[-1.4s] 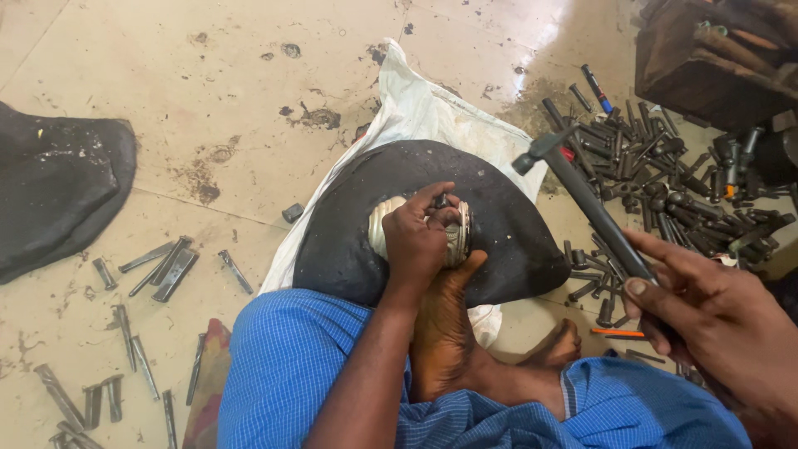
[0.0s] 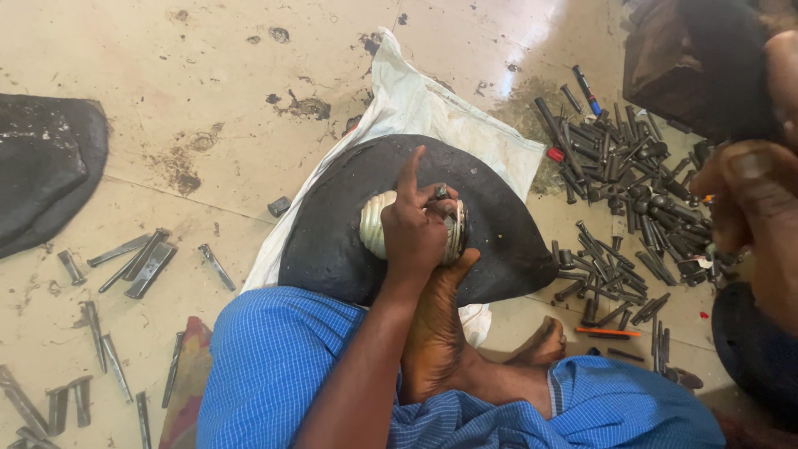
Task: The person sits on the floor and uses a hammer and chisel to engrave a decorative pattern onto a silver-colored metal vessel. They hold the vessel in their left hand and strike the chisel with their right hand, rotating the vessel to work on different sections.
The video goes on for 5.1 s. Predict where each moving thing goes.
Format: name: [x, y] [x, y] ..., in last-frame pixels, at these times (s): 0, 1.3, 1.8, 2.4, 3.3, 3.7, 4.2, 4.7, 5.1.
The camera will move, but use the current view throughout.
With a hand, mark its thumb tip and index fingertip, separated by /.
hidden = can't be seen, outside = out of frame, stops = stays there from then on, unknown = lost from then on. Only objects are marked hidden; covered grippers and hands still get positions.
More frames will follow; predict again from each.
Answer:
dark metal hammer: [736, 75] [662, 98] [523, 224] [514, 225] [528, 231] [524, 253] [591, 218] [529, 329] [533, 317]
engraved silver vessel: [411, 226] [411, 225] [410, 224] [410, 224] [409, 222] [409, 222] [414, 222] [414, 222] [423, 209]
small steel chisel: [441, 196] [445, 197] [440, 208] [437, 213] [439, 221] [433, 233] [357, 233] [364, 227] [384, 215]
left hand: [457, 189]/[421, 131] [449, 188]/[430, 130] [446, 201]/[426, 151] [433, 217]/[425, 165] [435, 222]/[426, 176] [434, 227]/[422, 187] [359, 225]/[347, 208] [361, 212]/[361, 192] [394, 143]/[399, 102]
right hand: [736, 173]/[741, 132] [686, 204]/[685, 135] [604, 295]/[560, 231] [599, 306]/[548, 231] [611, 309]/[562, 240] [610, 330]/[568, 257] [593, 288]/[589, 265] [534, 356]/[524, 351] [534, 347]/[529, 342]

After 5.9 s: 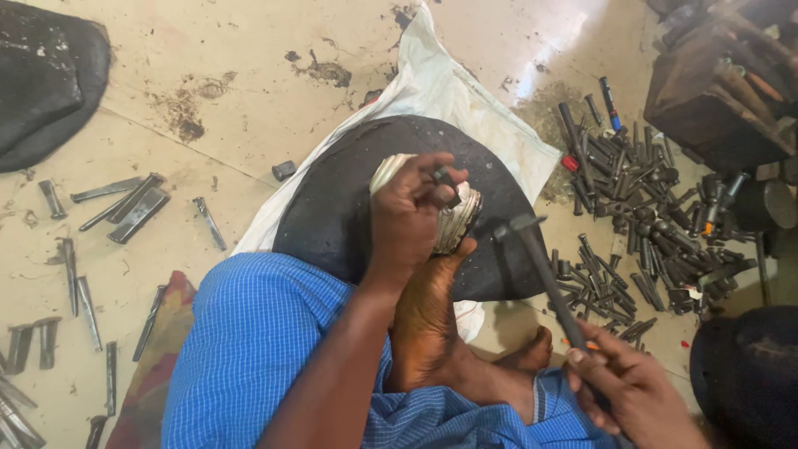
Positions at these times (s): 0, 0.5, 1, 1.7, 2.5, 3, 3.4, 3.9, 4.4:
dark metal hammer: [557, 302] [588, 225] [569, 182] [543, 216] [543, 219] [531, 230] [519, 246] [531, 216] [557, 206]
engraved silver vessel: [430, 202] [422, 198] [422, 194] [420, 194] [417, 194] [416, 195] [416, 193] [420, 194] [423, 192]
small steel chisel: [445, 182] [455, 184] [462, 181] [454, 191] [440, 205] [438, 213] [431, 216] [441, 202] [453, 194]
left hand: [455, 179]/[455, 149] [473, 182]/[473, 148] [464, 182]/[470, 134] [459, 189]/[452, 140] [449, 196]/[439, 161] [448, 200]/[433, 167] [444, 205]/[426, 166] [449, 197]/[432, 155] [453, 197]/[444, 148]
right hand: [578, 358]/[571, 343] [637, 308]/[628, 255] [628, 272]/[605, 204] [601, 297]/[568, 221] [624, 315]/[594, 233] [631, 330]/[587, 249] [629, 342]/[575, 263] [622, 304]/[589, 229] [622, 294]/[603, 223]

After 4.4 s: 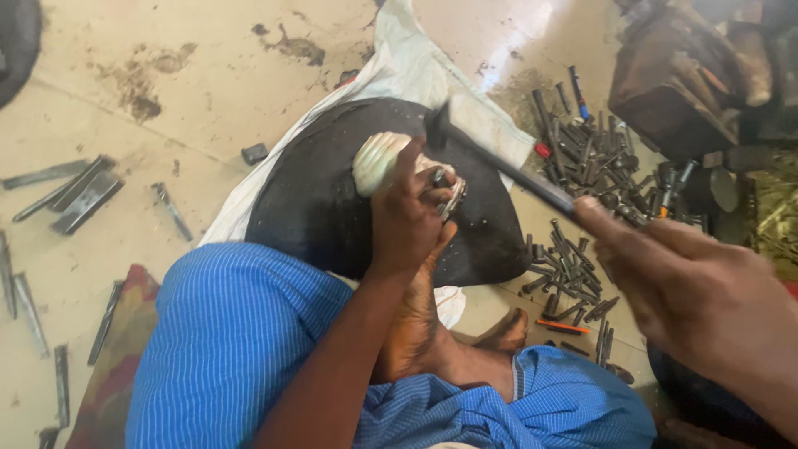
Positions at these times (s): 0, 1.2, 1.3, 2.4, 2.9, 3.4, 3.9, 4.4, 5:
dark metal hammer: [542, 190] [544, 267] [522, 288] [496, 276] [498, 295] [537, 250] [557, 182] [605, 90] [515, 199]
engraved silver vessel: [407, 177] [430, 185] [429, 183] [419, 183] [416, 189] [422, 197] [418, 196] stops
small steel chisel: [438, 178] hidden hidden hidden [346, 149] [433, 187] [427, 190] stops
left hand: [438, 181]/[429, 131] [415, 75]/[416, 67] [411, 76]/[407, 73] [410, 91]/[408, 101] [364, 148]/[367, 132] [451, 198]/[444, 176] [442, 200]/[434, 171] [437, 199]/[427, 158] [435, 201]/[422, 151]
right hand: [602, 274]/[586, 206] [578, 309]/[563, 286] [550, 326]/[537, 308] [386, 268]/[387, 244] [490, 321]/[487, 291] [572, 310]/[563, 272] [604, 247]/[600, 200] [646, 166]/[624, 108] [582, 216]/[557, 171]

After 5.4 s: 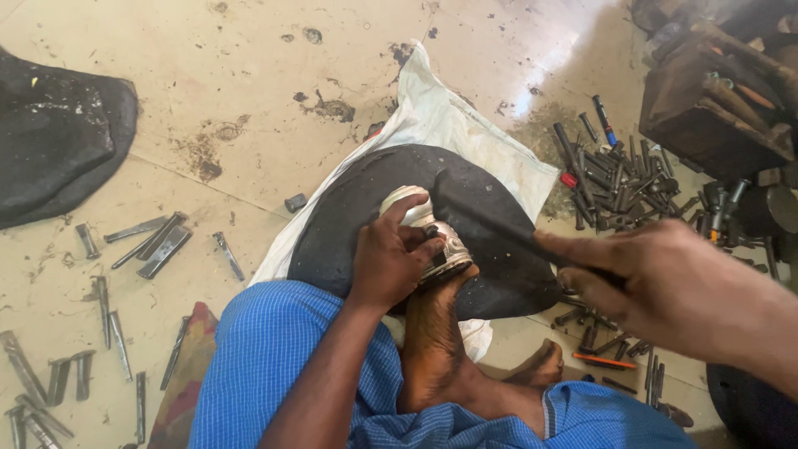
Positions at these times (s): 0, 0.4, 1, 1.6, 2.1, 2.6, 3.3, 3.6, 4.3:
dark metal hammer: [524, 237] [543, 187] [544, 231] [564, 232] [567, 255] [568, 258] [579, 264] [569, 267] [577, 249]
small steel chisel: [430, 232] [428, 236] [442, 234] [461, 229] [469, 229] [474, 228] [481, 228] [486, 225] [447, 236]
left hand: [440, 245]/[425, 199] [440, 244]/[422, 201] [453, 242]/[436, 196] [468, 242]/[455, 189] [472, 242]/[464, 189] [476, 241]/[469, 186] [485, 236]/[484, 183] [489, 237]/[490, 179] [457, 243]/[448, 211]
right hand: [568, 281]/[546, 236] [585, 264]/[564, 221] [584, 276]/[569, 234] [595, 284]/[581, 249] [611, 301]/[597, 264] [608, 308]/[595, 273] [620, 304]/[608, 269] [605, 317]/[590, 283] [621, 317]/[621, 276]

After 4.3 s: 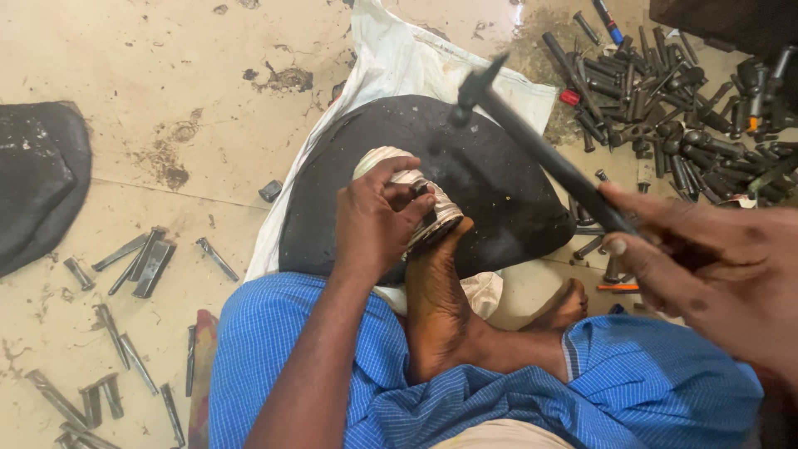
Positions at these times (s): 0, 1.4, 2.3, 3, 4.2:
dark metal hammer: [567, 175] [498, 225] [529, 152] [481, 167] [452, 196]
small steel chisel: [420, 191] [389, 215] [357, 245] [363, 242] [376, 243]
left hand: [432, 196]/[416, 162] [412, 216]/[380, 168] [369, 241]/[333, 212] [374, 240]/[337, 210] [385, 245]/[343, 218]
right hand: [625, 244]/[623, 196] [546, 296]/[510, 238] [517, 261]/[488, 196] [462, 246]/[419, 205] [444, 305]/[366, 245]

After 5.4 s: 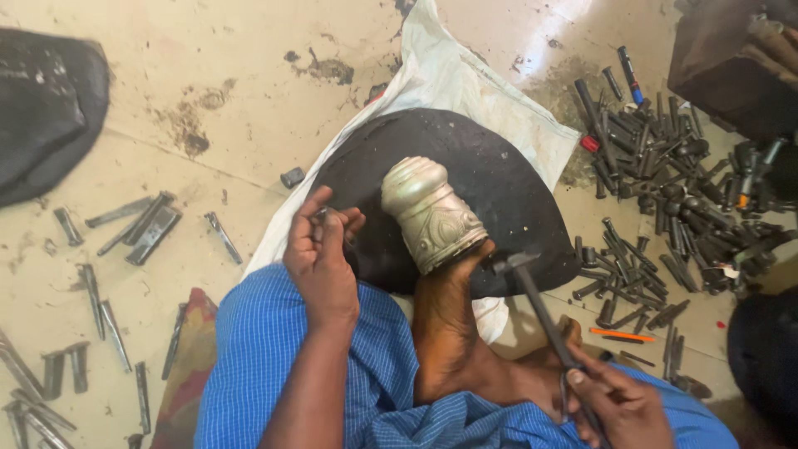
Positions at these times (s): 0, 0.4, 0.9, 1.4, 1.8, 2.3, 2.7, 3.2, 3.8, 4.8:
dark metal hammer: [549, 327] [513, 321] [525, 327] stops
engraved silver vessel: [431, 215] [432, 213] [416, 245] [413, 246] [409, 239] [412, 268] [410, 263] [410, 259] [406, 257] [415, 257]
left hand: [335, 213]/[328, 189] [444, 150]/[434, 143] [393, 206]/[373, 205] [396, 229]/[364, 220] [388, 212]/[359, 220] [392, 274]/[367, 291] [389, 268]/[367, 287] [391, 261]/[365, 288] [421, 330]/[370, 250] [411, 320]/[383, 249]
right hand: [570, 374]/[568, 349] [535, 355]/[543, 325] [463, 313]/[491, 259] [456, 272]/[469, 227] [474, 317]/[507, 273] [466, 384]/[474, 352] [465, 396]/[469, 366] [497, 373]/[494, 331] [483, 369]/[483, 329] [485, 373]/[488, 335]

